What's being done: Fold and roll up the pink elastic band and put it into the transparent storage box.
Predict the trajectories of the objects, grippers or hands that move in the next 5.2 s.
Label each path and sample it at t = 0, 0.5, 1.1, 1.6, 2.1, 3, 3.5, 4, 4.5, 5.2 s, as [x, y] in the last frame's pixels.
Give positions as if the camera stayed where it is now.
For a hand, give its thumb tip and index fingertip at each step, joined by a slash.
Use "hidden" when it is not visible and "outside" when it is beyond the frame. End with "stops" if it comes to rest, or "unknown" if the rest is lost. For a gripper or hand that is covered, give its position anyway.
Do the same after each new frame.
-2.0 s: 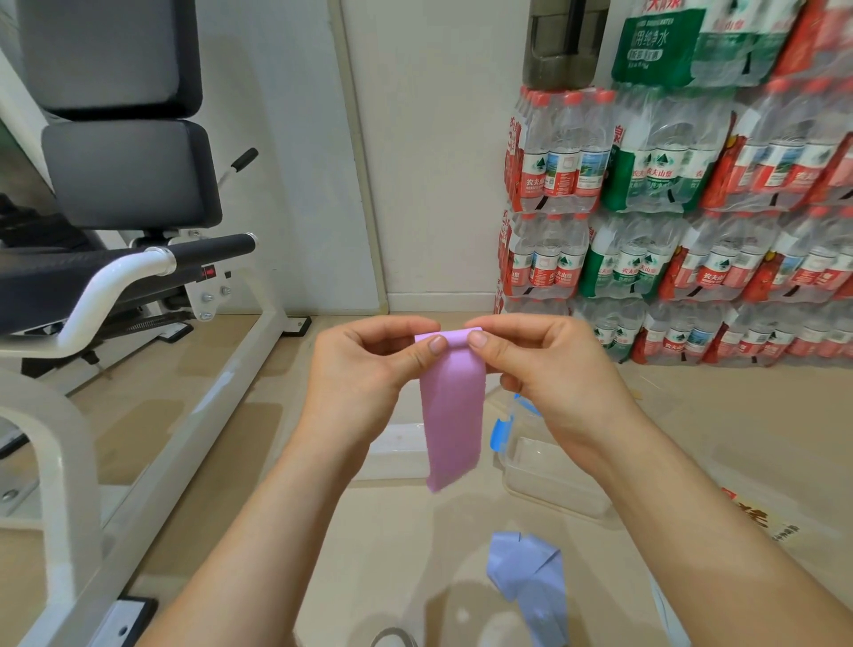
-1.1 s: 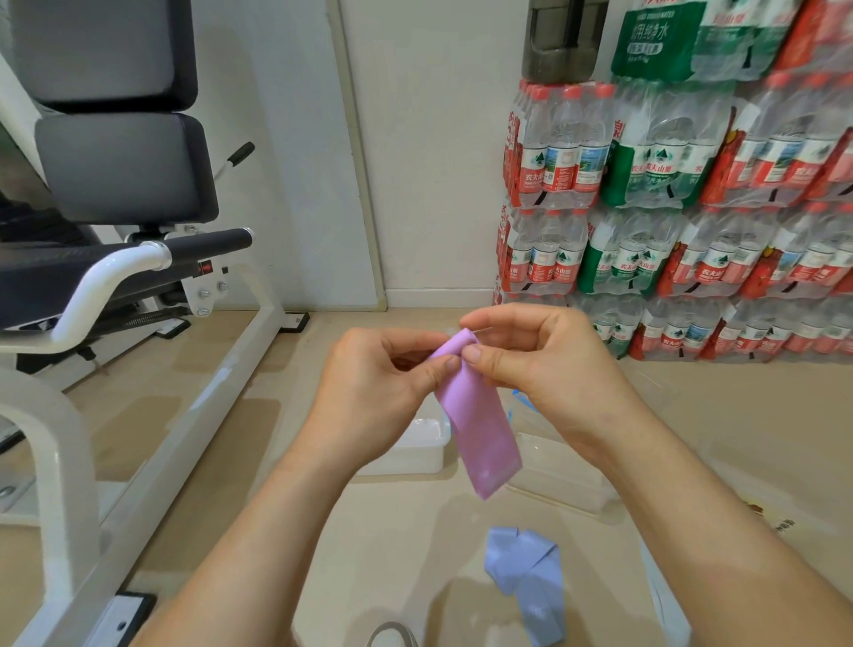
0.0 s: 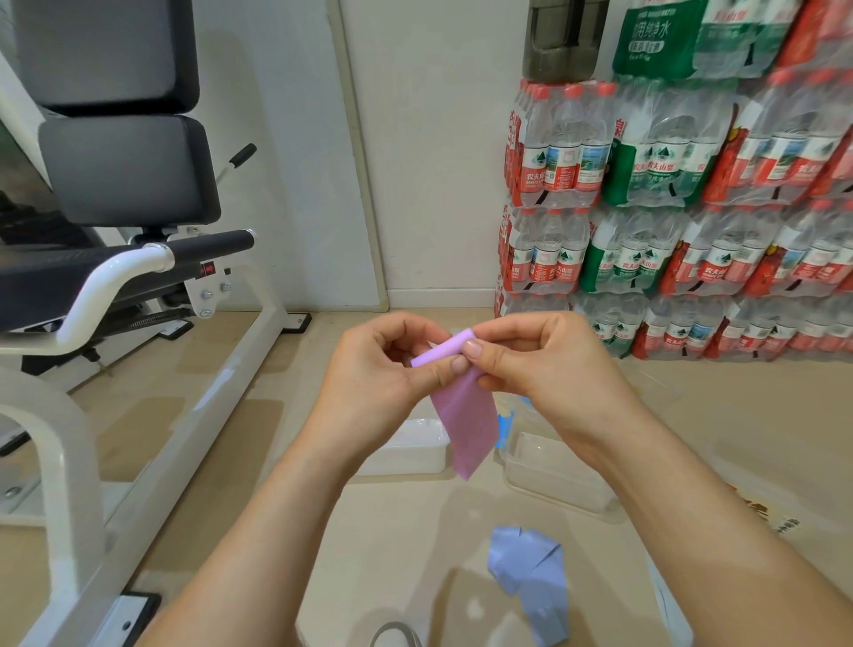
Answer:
pink elastic band: [464, 398] [457, 388] [461, 396] [460, 397] [458, 394] [461, 381] [461, 383] [464, 381] [453, 387] [470, 365]
left hand: [469, 359]/[455, 348] [449, 341]/[449, 329] [450, 334]/[450, 333] [452, 330]/[452, 335] [450, 344]/[441, 332] [455, 344]/[447, 330] [450, 330]/[451, 335] [450, 331]/[450, 329] [451, 345]/[447, 326] [465, 351]/[431, 335]
right hand: [464, 346]/[458, 339] [472, 333]/[453, 323] [471, 342]/[462, 325] [467, 345]/[469, 326] [468, 333]/[473, 323] [472, 331]/[468, 317] [471, 344]/[470, 323] [471, 337]/[471, 323] [464, 337]/[461, 343] [491, 327]/[484, 312]

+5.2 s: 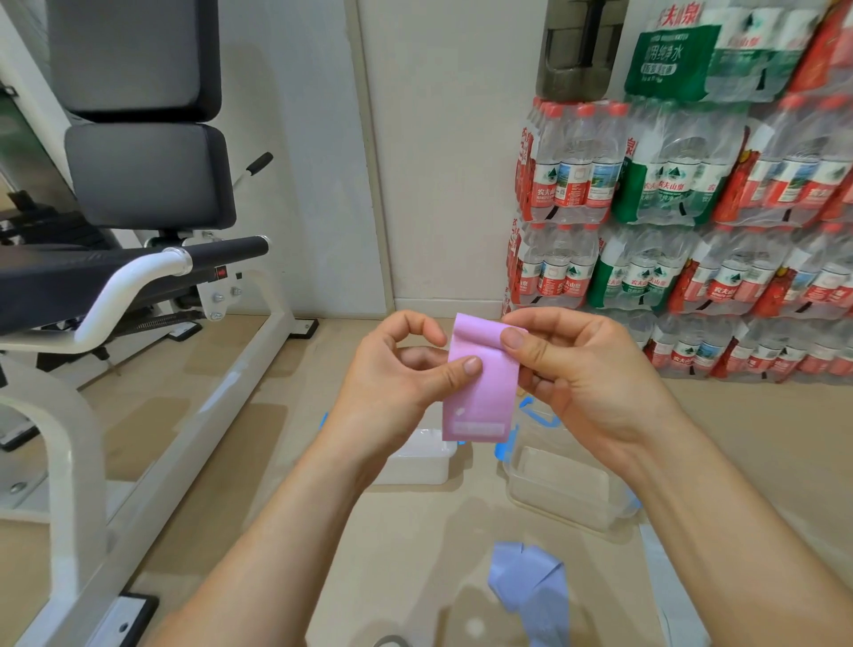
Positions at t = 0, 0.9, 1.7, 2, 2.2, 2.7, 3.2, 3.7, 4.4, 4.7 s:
pink elastic band: [482, 378] [474, 386] [493, 403] [489, 397] [471, 374] [453, 371] [454, 382] [475, 370] [460, 374] [466, 374]
left hand: [477, 364]/[445, 346] [465, 354]/[470, 338] [487, 375]/[468, 368] [470, 381]/[480, 346] [443, 360]/[458, 337] [432, 358]/[436, 333] [451, 379]/[423, 347] [461, 356]/[453, 356] [445, 371]/[419, 346] [465, 371]/[449, 359]
right hand: [505, 341]/[497, 326] [490, 345]/[481, 354] [486, 370]/[483, 358] [480, 370]/[485, 341] [488, 398]/[508, 358] [480, 387]/[489, 385] [476, 388]/[486, 395] [494, 374]/[509, 374] [477, 390]/[495, 386] [490, 389]/[504, 387]

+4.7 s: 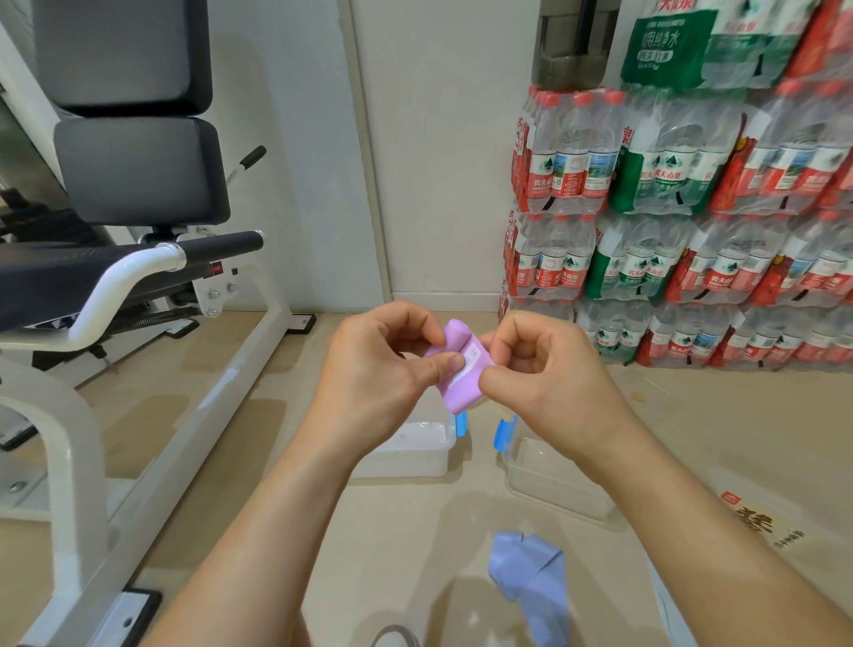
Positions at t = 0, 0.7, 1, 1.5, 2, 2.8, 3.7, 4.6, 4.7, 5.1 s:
pink elastic band: [462, 365] [457, 369] [460, 367] [463, 339] [482, 340] [460, 344] [505, 351] [496, 390] [489, 384] [523, 358]
left hand: [461, 362]/[445, 350] [458, 360]/[455, 324] [457, 347]/[464, 342] [468, 340]/[459, 322] [491, 366]/[481, 340] [476, 360]/[457, 339] [533, 400]/[512, 297] [536, 422]/[545, 325] [540, 431]/[539, 347] [511, 349]/[525, 339]
right hand: [486, 379]/[501, 377] [468, 354]/[470, 341] [469, 358]/[469, 338] [476, 355]/[472, 315] [481, 333]/[501, 287] [470, 349]/[469, 325] [494, 343]/[492, 344] [481, 391]/[483, 337] [488, 402]/[488, 334] [527, 376]/[525, 359]

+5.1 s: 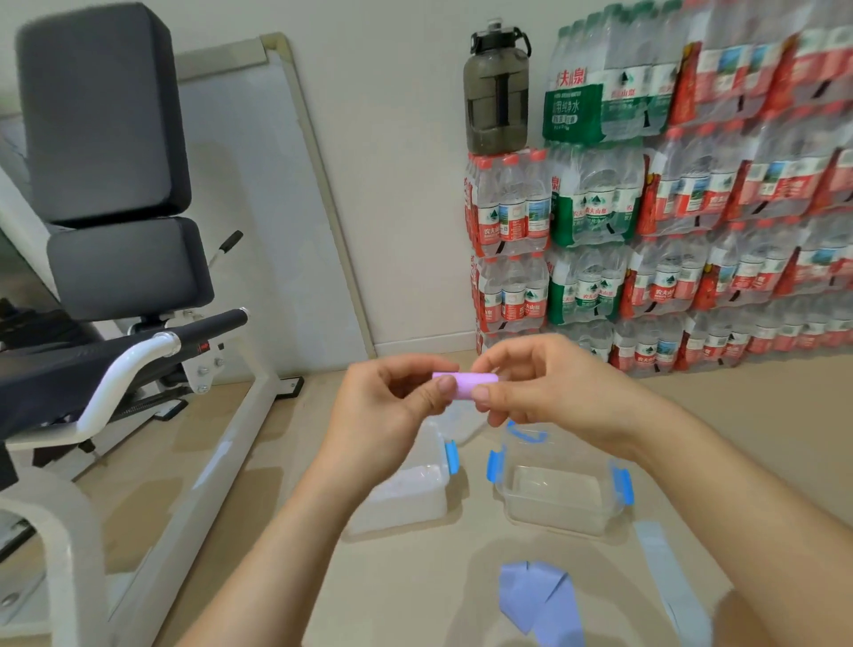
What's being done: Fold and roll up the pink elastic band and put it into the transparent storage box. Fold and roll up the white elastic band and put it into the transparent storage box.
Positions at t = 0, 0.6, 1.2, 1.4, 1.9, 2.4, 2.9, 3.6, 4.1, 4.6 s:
pink elastic band: [465, 386] [669, 438] [521, 419] [511, 429] [521, 451] [513, 460] stops
left hand: [456, 380]/[463, 370] [664, 442]/[703, 383] [514, 433]/[513, 423] [512, 435]/[503, 434] [496, 453]/[504, 434] [497, 452]/[502, 430] [501, 467]/[506, 444] [499, 465]/[504, 440] [498, 464]/[503, 439] [488, 435]/[495, 423]
right hand: [469, 399]/[468, 387] [633, 407]/[647, 419] [520, 424]/[519, 419] [511, 431]/[509, 425] [520, 455]/[515, 452] [512, 458]/[511, 458] [512, 463]/[514, 468] [524, 456]/[523, 464] [511, 469]/[520, 464] [544, 405]/[545, 409]

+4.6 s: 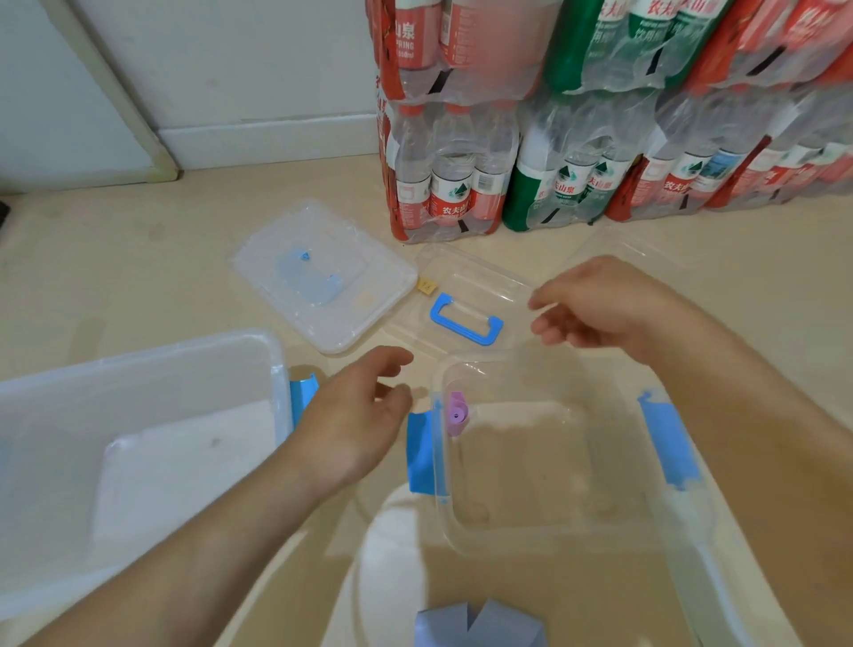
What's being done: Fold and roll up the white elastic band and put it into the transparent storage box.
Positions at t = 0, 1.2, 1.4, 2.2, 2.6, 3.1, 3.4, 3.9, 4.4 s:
white elastic band: [704, 594] [704, 594] [704, 594] [704, 594] [704, 594] [704, 594] [704, 594] [704, 594] outside
clear lid with blue handle: [469, 312] [482, 279] [505, 240] [559, 445] [555, 443] [557, 447] [559, 449] stops
transparent storage box with blue latches: [553, 451] [553, 451] [553, 451] [553, 451] [553, 451] [553, 451] [556, 470] [551, 464] [532, 464]
left hand: [399, 380]/[417, 347] [394, 280]/[394, 285] [394, 225]/[394, 236] [462, 460]/[461, 456] [459, 462]/[431, 441] [465, 473]/[384, 422] [460, 476]/[468, 460] [458, 464]/[447, 459] outside
right hand: [536, 301]/[533, 307] [558, 262]/[563, 259] [593, 241]/[605, 224] [692, 460]/[673, 432] [669, 460]/[674, 431] [670, 466]/[682, 436] [675, 462]/[656, 447] [673, 448]/[666, 445] outside/[757, 629]

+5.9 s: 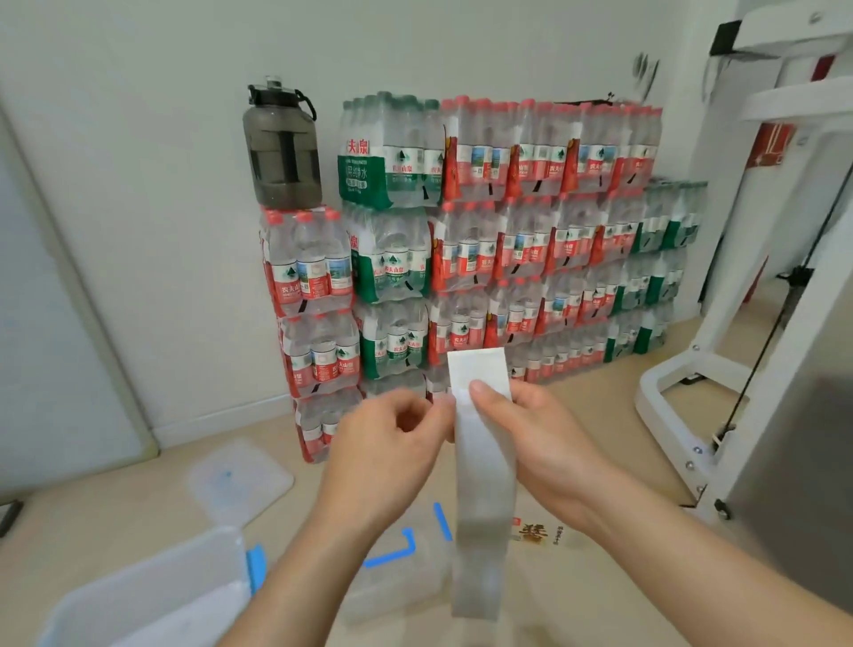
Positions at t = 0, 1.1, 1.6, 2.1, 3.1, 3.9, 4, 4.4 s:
white elastic band: [482, 480] [460, 494] [463, 468] [462, 474] [465, 480] [452, 479] [455, 477] [447, 492]
left hand: [449, 389]/[446, 423] [444, 410]/[454, 396] [435, 401]/[455, 393] [441, 408]/[468, 405] [449, 422]/[456, 405] [457, 417]/[458, 412] [452, 426]/[455, 413] [440, 423]/[439, 406]
right hand: [469, 382]/[447, 407] [456, 401]/[444, 404] [464, 403]/[455, 401] [470, 413]/[458, 401] [464, 414]/[458, 415] [457, 420]/[451, 410] [458, 424]/[449, 404] [439, 427]/[436, 411]

